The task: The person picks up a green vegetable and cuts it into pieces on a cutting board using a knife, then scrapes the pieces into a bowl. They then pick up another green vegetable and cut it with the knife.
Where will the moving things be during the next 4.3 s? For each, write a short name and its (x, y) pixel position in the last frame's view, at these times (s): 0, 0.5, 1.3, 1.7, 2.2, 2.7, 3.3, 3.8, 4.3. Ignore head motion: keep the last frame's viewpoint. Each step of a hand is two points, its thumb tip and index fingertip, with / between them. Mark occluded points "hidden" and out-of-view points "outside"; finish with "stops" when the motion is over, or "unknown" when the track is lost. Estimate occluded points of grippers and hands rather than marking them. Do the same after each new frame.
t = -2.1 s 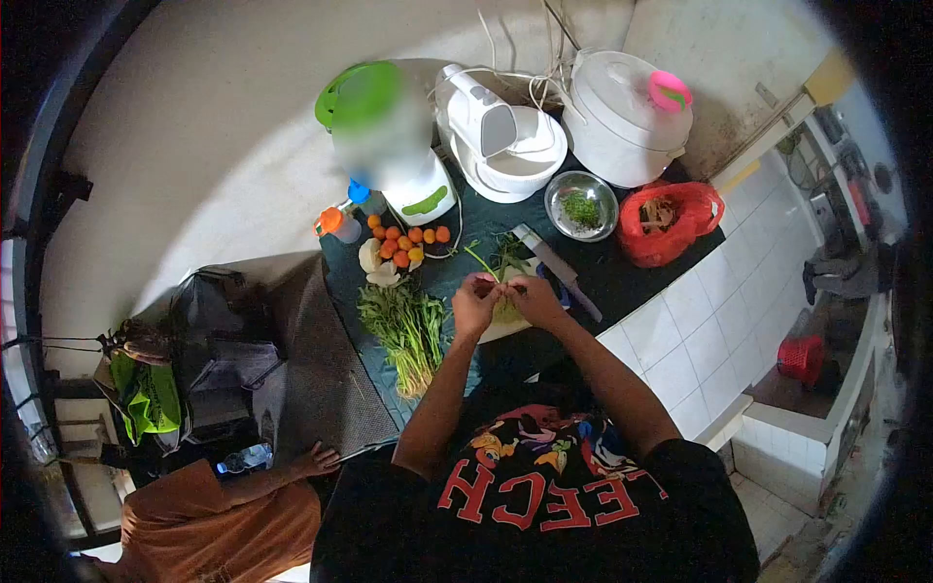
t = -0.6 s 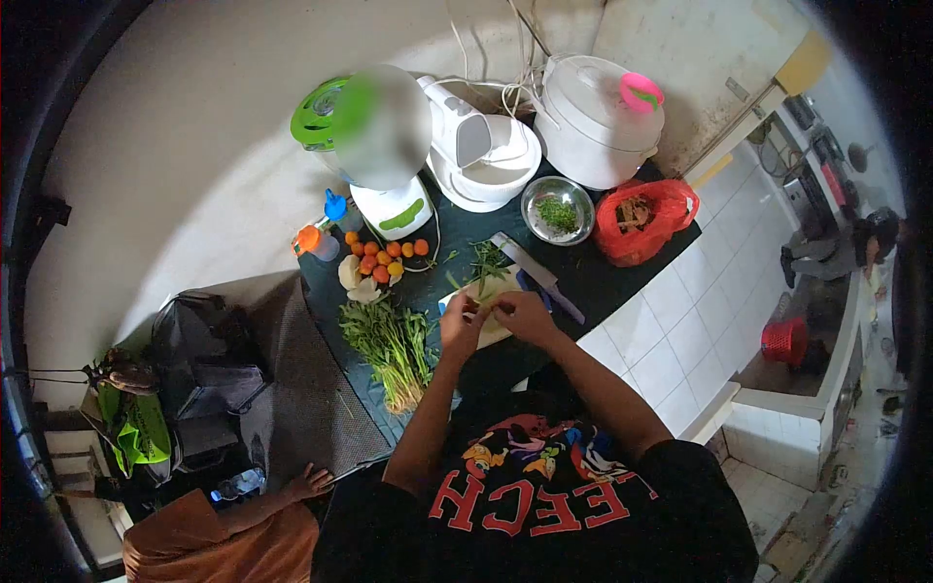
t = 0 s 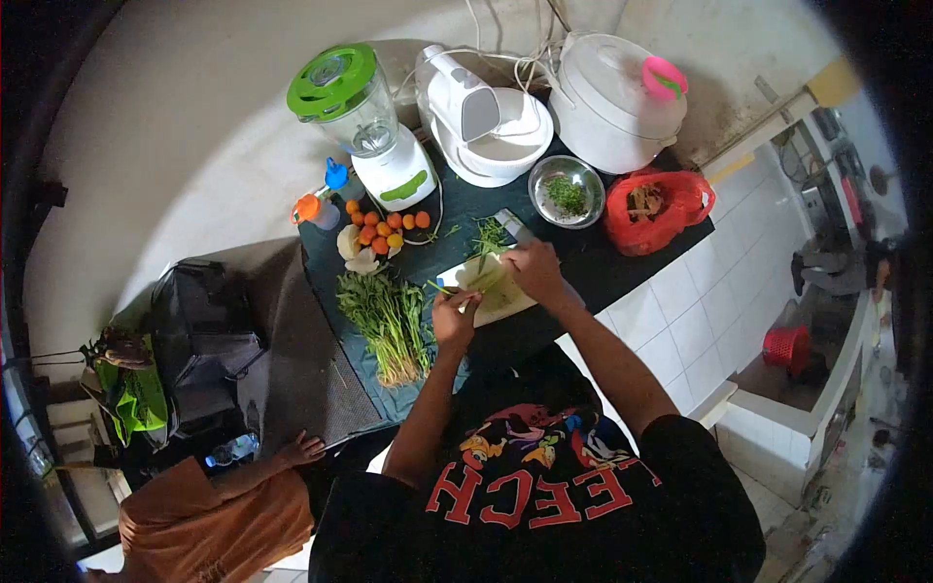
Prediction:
large knife with lavender handle: (531, 245) (531, 245) (537, 251) (545, 257) (529, 296) (525, 297) (520, 281) (545, 272) (543, 266)
green vegetable stalk: (458, 293) (478, 283) (491, 282) (500, 278) (500, 280) (500, 278) hidden hidden hidden
left hand: (477, 293)/(473, 289) (486, 303)/(489, 303) (492, 294)/(488, 289) (505, 290)/(503, 283) (505, 289)/(505, 285) (503, 292)/(505, 288) (486, 248)/(485, 235) (480, 238)/(482, 226) (519, 265)/(520, 262)
right hand: (508, 256)/(510, 256) (499, 273)/(494, 258) (552, 283)/(560, 267) (551, 291)/(561, 267) (541, 335)/(544, 309) (535, 334)/(539, 306) (537, 315)/(536, 291) (563, 301)/(555, 279) (564, 300)/(554, 275)

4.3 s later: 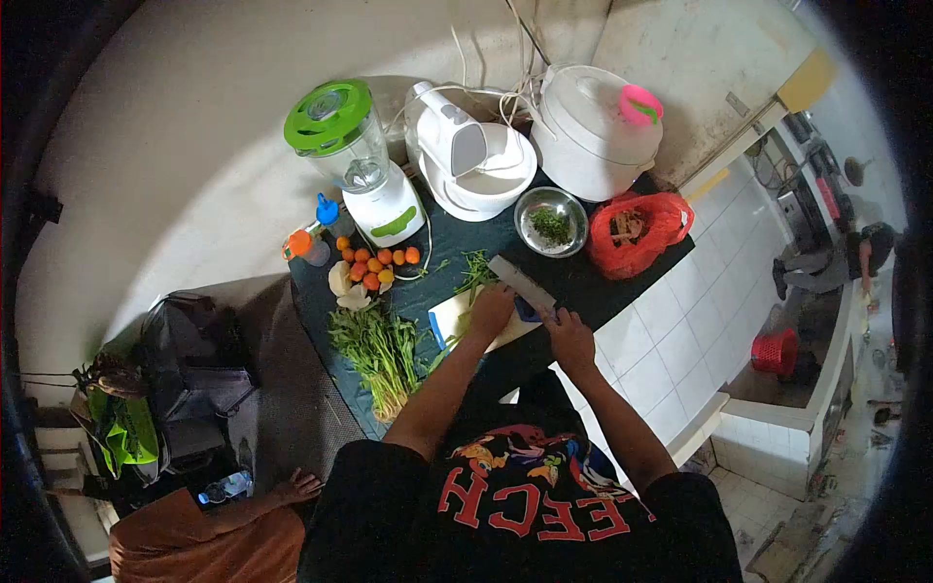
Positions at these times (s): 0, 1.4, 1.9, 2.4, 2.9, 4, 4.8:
large knife with lavender handle: (534, 294) (518, 325) (530, 332) (530, 343) (506, 342) (468, 327) (472, 328)
green vegetable stalk: hidden hidden hidden hidden (481, 325) (447, 325) (486, 312)
left hand: (508, 296)/(509, 293) (467, 306)/(466, 300) (473, 297)/(478, 288) (471, 281)/(474, 269) (476, 326)/(478, 318) (449, 315)/(444, 307) (481, 314)/(478, 305)
right hand: (555, 326)/(544, 303) (532, 352)/(534, 333) (544, 363)/(547, 346) (547, 369)/(546, 356) (523, 374)/(523, 354) (492, 354)/(490, 337) (488, 312)/(492, 307)

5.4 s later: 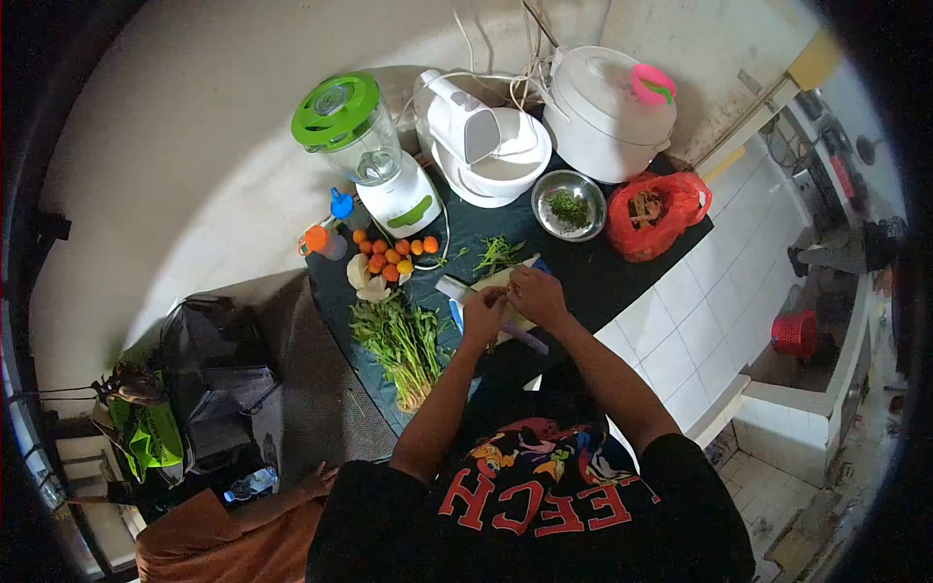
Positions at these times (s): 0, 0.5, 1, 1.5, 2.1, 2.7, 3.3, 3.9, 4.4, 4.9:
green vegetable stalk: (506, 293) (511, 290) (516, 302) (519, 306) (498, 293) (480, 289) (484, 286) (508, 299) stops
left hand: (504, 293)/(504, 286) (503, 280)/(501, 275) (510, 292)/(506, 281) (514, 297)/(510, 289) (497, 281)/(494, 275) (482, 280)/(479, 277) (485, 278)/(481, 275) (500, 288)/(498, 281) (507, 297)/(505, 297) (511, 295)/(507, 292)
right hand: (508, 289)/(514, 280) (518, 275)/(519, 265) (518, 300)/(520, 291) (518, 301)/(522, 295) (519, 272)/(515, 260) (512, 322)/(517, 313) (523, 254)/(525, 250) (512, 299)/(513, 293) stops

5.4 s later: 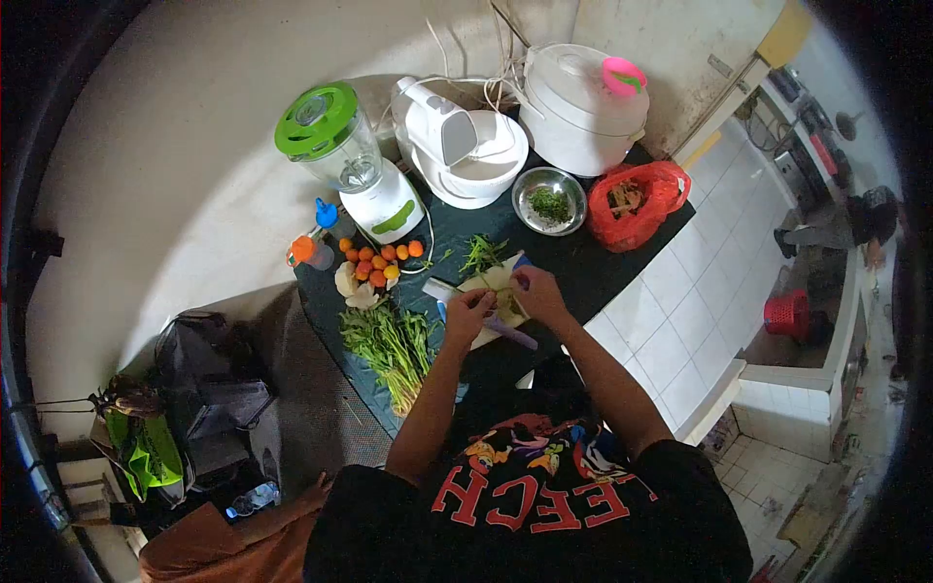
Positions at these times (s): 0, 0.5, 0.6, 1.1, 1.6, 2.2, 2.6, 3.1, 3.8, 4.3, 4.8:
large knife with lavender handle: (483, 316) (483, 316) (483, 316) (483, 316) (483, 316) (483, 316) (483, 316) (483, 316) (483, 316) (477, 311) (501, 312)
green vegetable stalk: (499, 296) (479, 298) (481, 298) (489, 291) (493, 293) (496, 299) (488, 298) (486, 295) (468, 319) (463, 324) (469, 318)
left hand: (492, 288)/(493, 289) (473, 283)/(476, 281) (475, 284)/(478, 281) (483, 286)/(485, 283) (486, 287)/(488, 285) (494, 296)/(490, 295) (483, 291)/(481, 287) (486, 290)/(483, 288) (481, 318)/(470, 312) (475, 331)/(467, 327) (476, 322)/(469, 319)
right hand: (510, 278)/(513, 276) (520, 206)/(521, 206) (517, 209)/(517, 208) (496, 290)/(498, 288) (495, 295)/(496, 292) (499, 302)/(499, 301) (504, 243)/(502, 238) (497, 295)/(499, 291) (503, 266)/(504, 260) (511, 335)/(514, 320) (522, 335)/(533, 330)

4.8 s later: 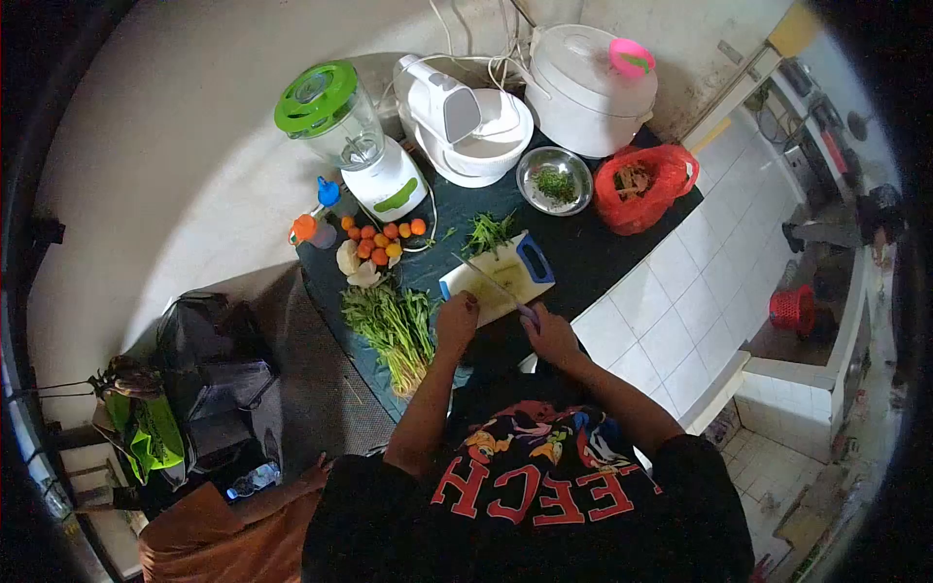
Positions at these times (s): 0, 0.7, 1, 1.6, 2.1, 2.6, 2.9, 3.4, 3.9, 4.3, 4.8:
large knife with lavender handle: (503, 291) (545, 275) (536, 275) (546, 304) (531, 298) (554, 230) (560, 228) (553, 233) (554, 247) (547, 254) (538, 267)
green vegetable stalk: (471, 297) (498, 263) (489, 265) (478, 291) (499, 264) (526, 255) (534, 253) (532, 259) (534, 263) (529, 268) (521, 276)
left hand: (478, 301)/(471, 298) (502, 267)/(504, 258) (495, 268)/(493, 261) (478, 285)/(473, 280) (500, 261)/(499, 253) (520, 258)/(521, 246) (531, 258)/(534, 244) (529, 263)/(530, 249) (530, 266)/(532, 253) (528, 272)/(528, 261) (520, 280)/(513, 237)
right hand: (524, 315)/(536, 311) (562, 311)/(569, 312) (558, 312)/(562, 311) (567, 313)/(570, 304) (548, 310)/(547, 297) (586, 275)/(571, 265) (582, 269)/(549, 268) (580, 270)/(547, 283) (579, 276)/(547, 289) (574, 283)/(541, 273) (568, 299)/(535, 283)

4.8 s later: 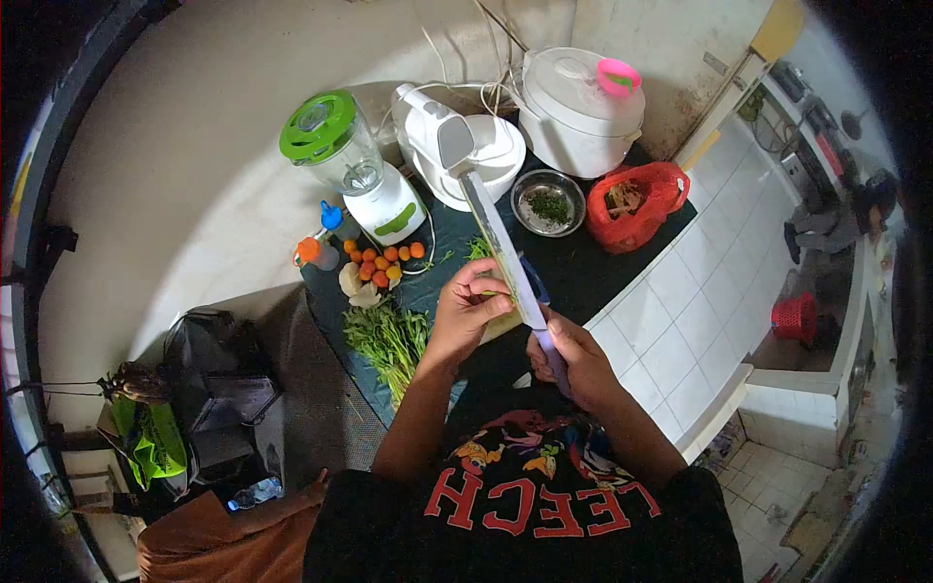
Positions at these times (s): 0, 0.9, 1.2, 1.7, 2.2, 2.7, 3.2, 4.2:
green vegetable stalk: (507, 294) (506, 301) (508, 303) (510, 308) (516, 312) (520, 318) (520, 323) (469, 305)
left hand: (506, 298)/(500, 258) (503, 304)/(501, 265) (501, 305)/(498, 260) (505, 304)/(501, 264) (507, 307)/(504, 265) (512, 311)/(513, 273) (513, 314)/(513, 277) (472, 303)/(470, 290)
right hand: (551, 315)/(522, 300) (546, 321)/(519, 303) (551, 324)/(519, 306) (546, 325)/(518, 306) (546, 326)/(521, 305) (546, 329)/(521, 309) (545, 332)/(522, 311) (554, 301)/(538, 288)

